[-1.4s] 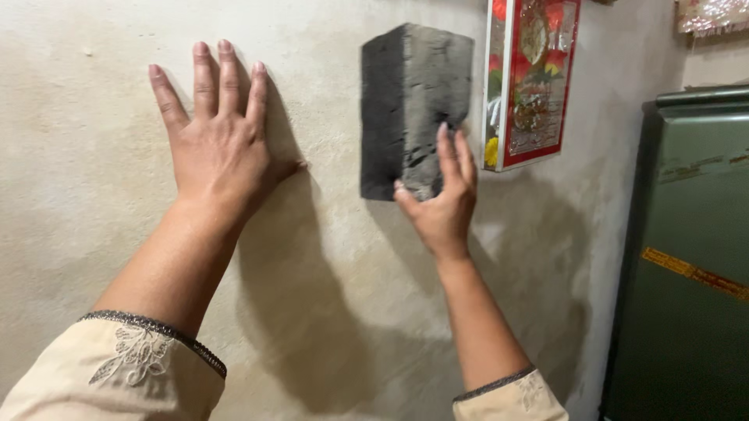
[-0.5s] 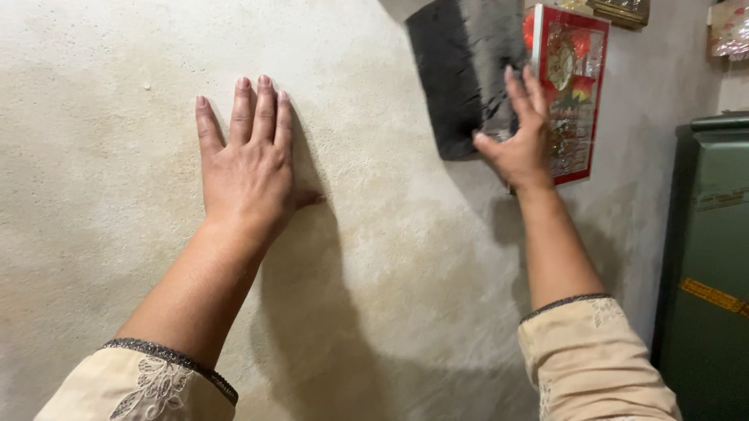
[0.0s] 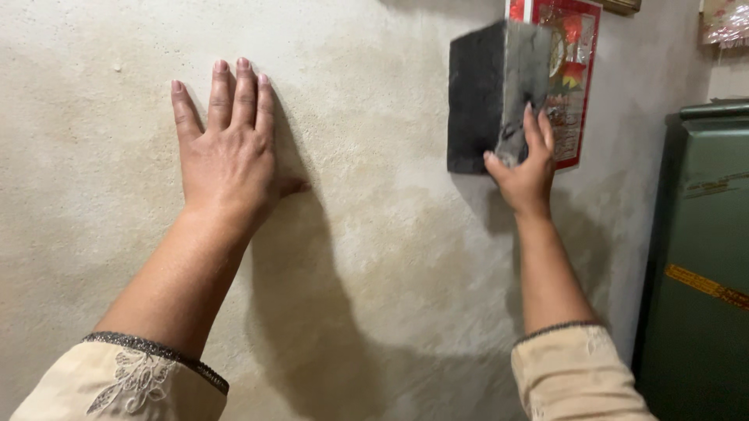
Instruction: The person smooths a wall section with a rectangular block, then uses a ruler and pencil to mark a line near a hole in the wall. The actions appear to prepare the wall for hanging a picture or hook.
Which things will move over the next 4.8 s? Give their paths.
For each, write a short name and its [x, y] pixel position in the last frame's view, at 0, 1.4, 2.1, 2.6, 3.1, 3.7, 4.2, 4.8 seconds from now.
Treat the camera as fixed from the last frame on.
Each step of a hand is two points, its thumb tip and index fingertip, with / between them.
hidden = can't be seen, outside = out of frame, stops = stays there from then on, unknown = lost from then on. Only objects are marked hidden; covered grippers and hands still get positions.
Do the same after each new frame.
dark gray rectangular sponge block: [497, 97] [257, 61] [50, 71] outside outside outside outside [2, 85]
left hand: [262, 151]/[262, 73] [146, 173]/[91, 82] outside outside outside outside outside [54, 219]/outside
right hand: [488, 157]/[529, 107] [236, 141]/[287, 52] [40, 150]/[61, 43] outside outside outside [35, 237]/[14, 129] [19, 168]/[50, 98]

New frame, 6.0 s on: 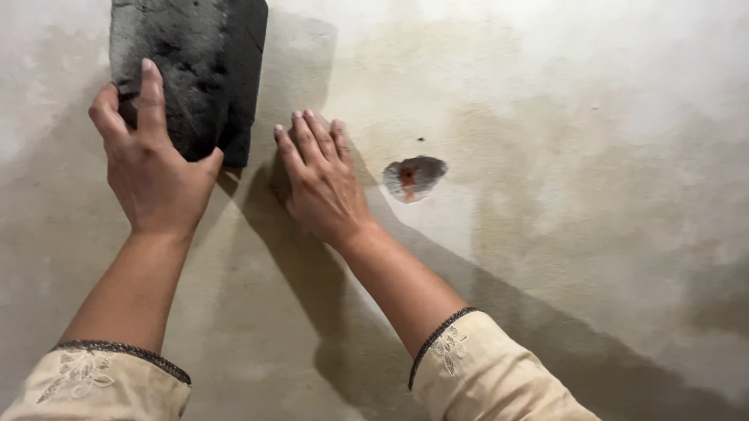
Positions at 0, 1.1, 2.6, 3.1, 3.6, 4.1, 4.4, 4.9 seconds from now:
dark gray rectangular sponge block: [187, 64] [70, 94] [110, 113] [166, 114] [317, 145] [197, 131] [95, 131] [58, 161]
left hand: [222, 151]/[146, 71] [95, 138]/[4, 91] [141, 178]/[59, 142] [217, 174]/[136, 132] [343, 227]/[289, 167] [230, 214]/[156, 150] [137, 209]/[51, 159] [103, 229]/[12, 203]
right hand: [289, 179]/[281, 123] [281, 210]/[305, 149] [335, 176]/[351, 130] [346, 179]/[362, 135] [378, 163]/[374, 132] [332, 165]/[333, 130] [332, 162]/[329, 129] [338, 163]/[332, 131]

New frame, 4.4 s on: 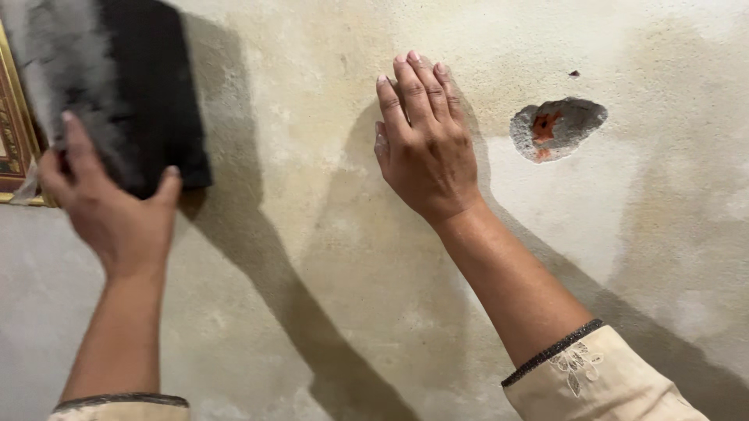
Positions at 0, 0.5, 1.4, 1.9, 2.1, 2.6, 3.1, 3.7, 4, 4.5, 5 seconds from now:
dark gray rectangular sponge block: [111, 91] [75, 129] [437, 76] [567, 102] [476, 101] [227, 87] [138, 115] [34, 220] [75, 178] [282, 68] outside
left hand: [165, 181]/[66, 125] [131, 203]/[32, 176] [458, 167]/[417, 91] [497, 196]/[541, 126] [447, 179]/[447, 117] [255, 191]/[182, 124] [174, 204]/[86, 138] [46, 298]/[39, 318] [130, 260]/[30, 239] [350, 181]/[270, 107] [498, 133]/outside
right hand: [386, 120]/[384, 79] [392, 122]/[386, 82] [523, 119]/[539, 71] [603, 107]/[590, 75] [527, 107]/[555, 68] [480, 99]/[509, 50] [355, 171]/[360, 125] [262, 193]/[276, 141] [263, 190]/[271, 137] [324, 186]/[347, 108] [466, 97]/outside

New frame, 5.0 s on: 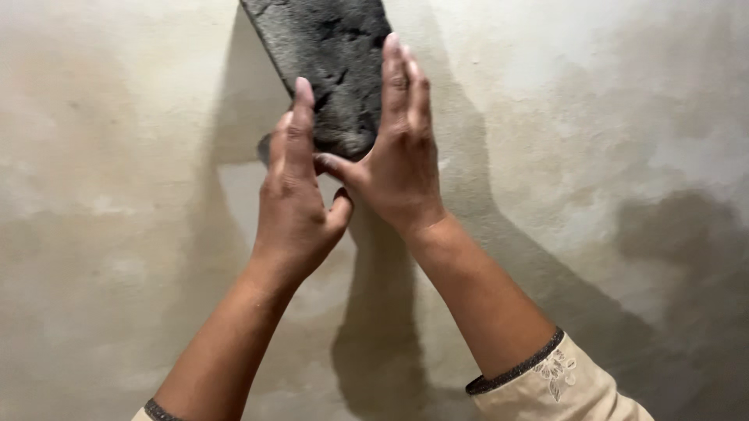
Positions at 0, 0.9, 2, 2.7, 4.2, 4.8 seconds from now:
dark gray rectangular sponge block: [325, 53] [481, 57] [183, 214] [298, 195] [533, 89] [350, 80]
left hand: [344, 193]/[300, 85] [353, 199]/[322, 136] [173, 283]/[129, 246] [277, 245]/[228, 199] [353, 213]/[321, 174] [370, 216]/[341, 177]
right hand: [311, 161]/[395, 46] [435, 123]/[540, 52] [226, 306]/[239, 218] [318, 274]/[356, 206] [492, 159]/[576, 116] [365, 165]/[406, 65]

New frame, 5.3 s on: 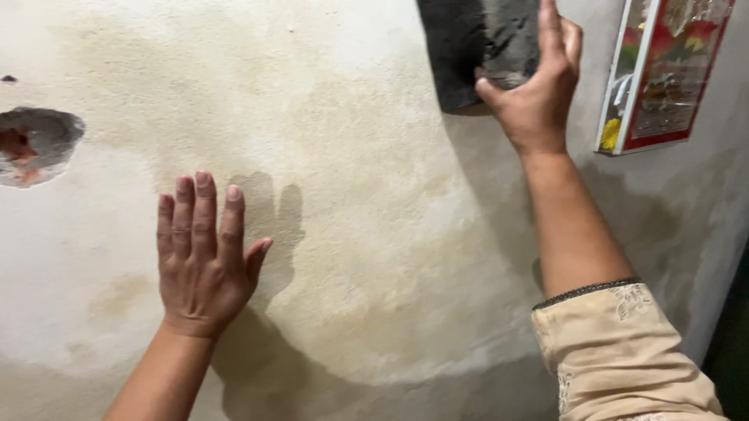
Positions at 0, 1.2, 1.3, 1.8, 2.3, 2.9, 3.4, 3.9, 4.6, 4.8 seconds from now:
dark gray rectangular sponge block: [482, 29] [485, 151] [463, 157] [292, 235] [444, 201] [610, 208] [513, 275] [362, 281] outside outside
left hand: [268, 239]/[234, 188] [281, 255]/[239, 197] [296, 257]/[249, 195] [297, 310]/[190, 243] [377, 302]/[318, 252] [361, 325]/[313, 276] [350, 333]/[316, 284] [208, 408]/[163, 375] outside outside
right hand: [483, 82]/outside [456, 224]/[528, 174] [434, 238]/[510, 181] [323, 339]/[373, 251] [438, 289]/[509, 221] [581, 268]/[656, 237] [473, 341]/[547, 311] [325, 372]/[398, 311] outside outside

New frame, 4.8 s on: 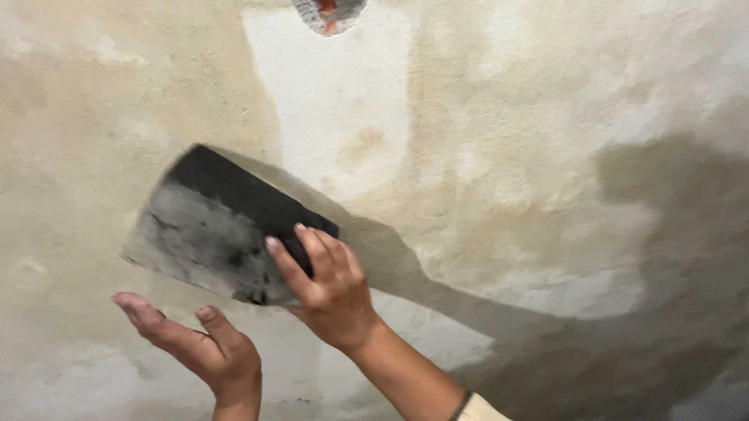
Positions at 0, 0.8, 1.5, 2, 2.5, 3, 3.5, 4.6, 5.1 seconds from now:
dark gray rectangular sponge block: [225, 228] [478, 48] [316, 90] outside outside [414, 9] outside outside [222, 187]
left hand: [204, 305]/[128, 299] [275, 265]/[208, 237] [292, 266]/[229, 237] [309, 262]/[246, 232] [366, 171]/[306, 105] [321, 141]/[253, 79] [361, 172]/[320, 101] [354, 207]/[304, 140] [312, 333]/[296, 309]
right hand: [284, 292]/[272, 242] [432, 145]/[529, 69] [343, 174]/[386, 93] [331, 122]/outside [398, 79]/outside [410, 137]/[501, 27] [321, 61]/outside [255, 62]/outside [306, 228]/[277, 184]

